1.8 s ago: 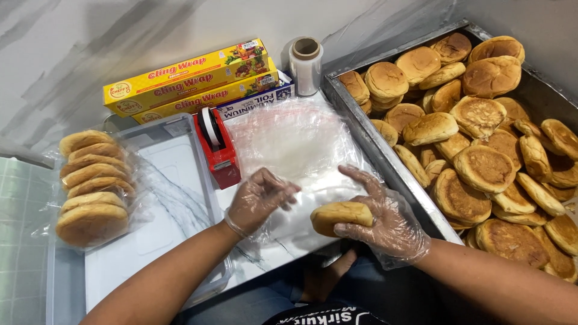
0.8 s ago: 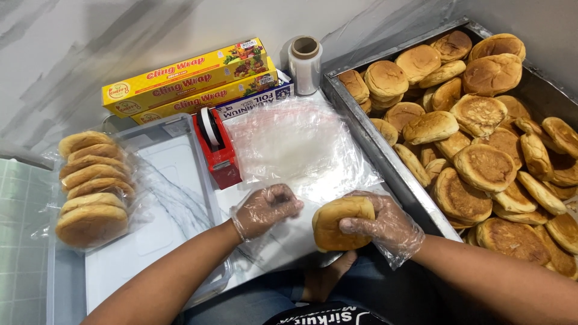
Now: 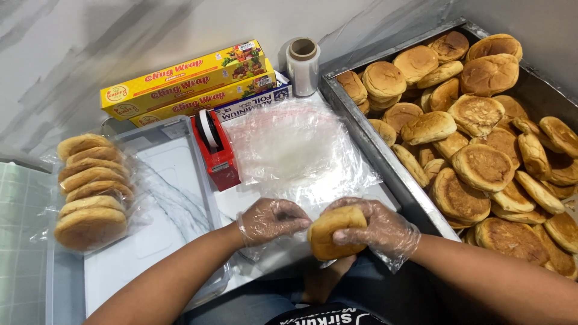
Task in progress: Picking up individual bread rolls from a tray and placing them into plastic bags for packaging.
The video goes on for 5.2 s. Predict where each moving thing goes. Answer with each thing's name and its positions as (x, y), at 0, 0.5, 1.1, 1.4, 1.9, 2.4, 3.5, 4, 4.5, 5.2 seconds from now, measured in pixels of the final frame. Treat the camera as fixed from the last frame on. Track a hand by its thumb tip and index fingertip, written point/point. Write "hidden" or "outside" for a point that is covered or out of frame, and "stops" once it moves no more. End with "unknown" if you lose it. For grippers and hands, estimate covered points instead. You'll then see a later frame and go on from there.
golden bread roll: (337, 232) (333, 236) (334, 226) (337, 218) (336, 220) (334, 222) (324, 254) (319, 269) (327, 256) (355, 190)
clear plastic bag: hidden hidden hidden hidden hidden hidden (328, 234) (325, 239) (327, 239) (322, 252)
left hand: (309, 223)/(307, 218) (310, 226)/(304, 221) (296, 202)/(295, 193) (289, 200)/(296, 214) (289, 201)/(299, 207) (289, 211)/(301, 207) (303, 220)/(314, 212) (306, 213)/(312, 203) (293, 212)/(305, 198) (298, 226)/(311, 209)
right hand: (331, 236)/(325, 220) (331, 245)/(327, 229) (329, 235)/(329, 218) (329, 217)/(329, 201) (328, 220)/(329, 201) (326, 231)/(330, 213) (320, 272)/(315, 240) (318, 285)/(305, 258) (326, 245)/(308, 235) (367, 189)/(363, 178)

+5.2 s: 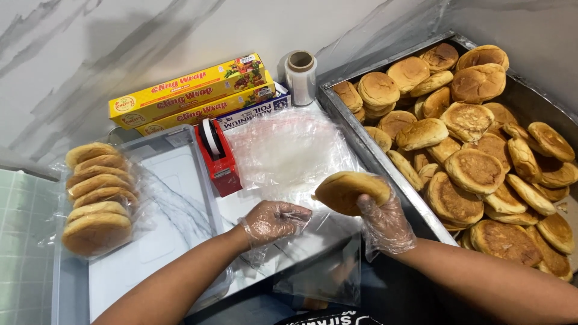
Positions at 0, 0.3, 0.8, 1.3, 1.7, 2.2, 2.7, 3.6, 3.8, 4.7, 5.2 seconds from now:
golden bread roll: (351, 192) (331, 211) (323, 226) (323, 232) (320, 236) (321, 240) (326, 244) (326, 225) (324, 217) (321, 195) (332, 197)
clear plastic bag: (321, 255) (313, 243) (317, 244) (317, 244) (316, 248) (318, 250) (307, 244) (313, 225) (315, 215) (311, 187) (316, 200)
left hand: (298, 229)/(310, 213) (292, 216)/(307, 198) (299, 219)/(311, 202) (300, 219)/(314, 202) (303, 226)/(319, 211) (308, 229)/(313, 199) (292, 216)/(299, 243) (302, 215)/(304, 194) (302, 213)/(305, 197) (287, 185)/(288, 176) (283, 185)/(295, 187)
right hand: (362, 191)/(359, 181) (329, 218)/(328, 202) (323, 230)/(321, 215) (321, 234)/(309, 221) (321, 252)/(312, 216) (322, 249)/(316, 217) (332, 261)/(329, 251) (333, 227)/(322, 213) (338, 216)/(334, 196) (336, 208)/(335, 187) (342, 203)/(342, 187)

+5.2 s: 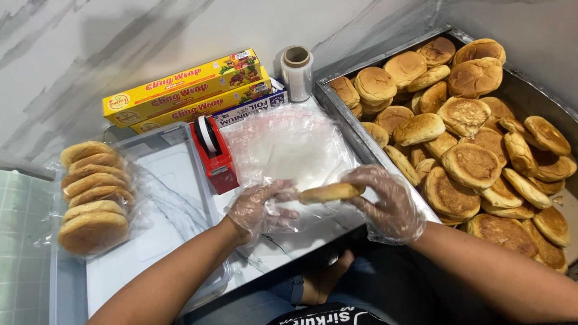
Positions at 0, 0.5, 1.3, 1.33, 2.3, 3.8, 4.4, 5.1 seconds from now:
golden bread roll: (331, 192) (331, 196) (312, 195) (312, 195) (308, 199) (311, 210) (314, 218) (310, 236)
clear plastic bag: (314, 196) (317, 198) (305, 192) (305, 192) (308, 194) (309, 211) (311, 222) (308, 240)
left hand: (281, 182)/(293, 183) (288, 188)/(304, 197) (301, 208)/(294, 190) (302, 208)/(294, 189) (312, 205)/(304, 188) (302, 202)/(299, 196) (303, 209)/(302, 194) (303, 194)/(312, 206)
right hand: (340, 198)/(340, 182) (346, 210)/(341, 210) (347, 190)/(346, 172) (346, 189)/(346, 173) (335, 190)/(346, 186) (335, 197)/(339, 193) (333, 201)/(342, 197) (325, 214)/(319, 209)

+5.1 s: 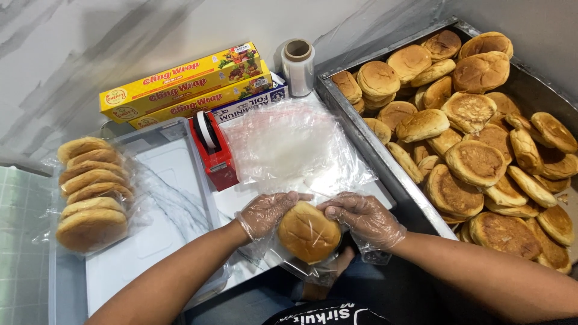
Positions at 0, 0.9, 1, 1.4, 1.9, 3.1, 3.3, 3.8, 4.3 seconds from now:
golden bread roll: (309, 233) (300, 227) (300, 227) (297, 227) (308, 217) (318, 217) (315, 215) (316, 217) (307, 213)
clear plastic bag: (307, 237) (301, 227) (301, 227) (299, 223) (308, 211) (315, 208) (314, 207) (314, 208) (307, 203)
left hand: (302, 190)/(312, 203) (284, 179)/(302, 185) (294, 195)/(304, 195) (292, 193)/(292, 193) (284, 179)/(290, 182) (295, 190)/(297, 185) (291, 187)/(295, 189) (291, 184)/(296, 188) (283, 171)/(291, 185)
right hand: (325, 211)/(319, 206) (337, 188)/(332, 200) (335, 188)/(331, 199) (335, 196)/(339, 191) (336, 187)/(335, 194) (336, 187)/(334, 188) (334, 190)/(332, 191) (335, 188)/(332, 191) (340, 183)/(331, 194)

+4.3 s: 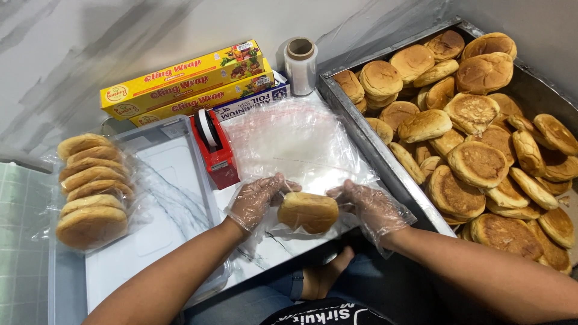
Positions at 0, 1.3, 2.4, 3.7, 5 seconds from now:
golden bread roll: (308, 212) (311, 199) (313, 198) (313, 201) (307, 208)
left hand: (284, 170)/(293, 184) (281, 178)/(288, 182) (289, 184)/(296, 186) (292, 185)/(298, 190) (295, 181)/(291, 193)
right hand: (342, 183)/(333, 194) (337, 188)/(334, 187) (339, 189)/(332, 190) (343, 185)/(336, 191) (334, 195)/(326, 200)

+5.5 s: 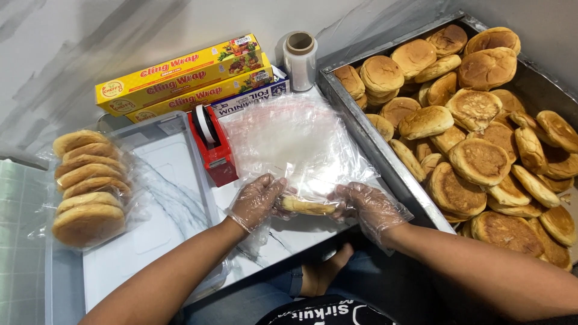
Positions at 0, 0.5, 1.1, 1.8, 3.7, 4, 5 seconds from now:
golden bread roll: (307, 206) (303, 201) (312, 222) (315, 222) (299, 201) (298, 200) (309, 233)
clear plastic bag: (309, 197) (307, 197) (310, 220) (315, 224) (299, 203) (298, 202) (310, 238)
left hand: (286, 177)/(280, 193) (280, 171)/(273, 185) (289, 188)/(293, 201) (310, 225)/(293, 159) (292, 187)/(290, 183) (291, 187)/(289, 182) (306, 218)/(301, 210)
right hand: (337, 191)/(340, 197) (350, 183)/(353, 187) (318, 241)/(312, 205) (324, 232)/(317, 204) unknown

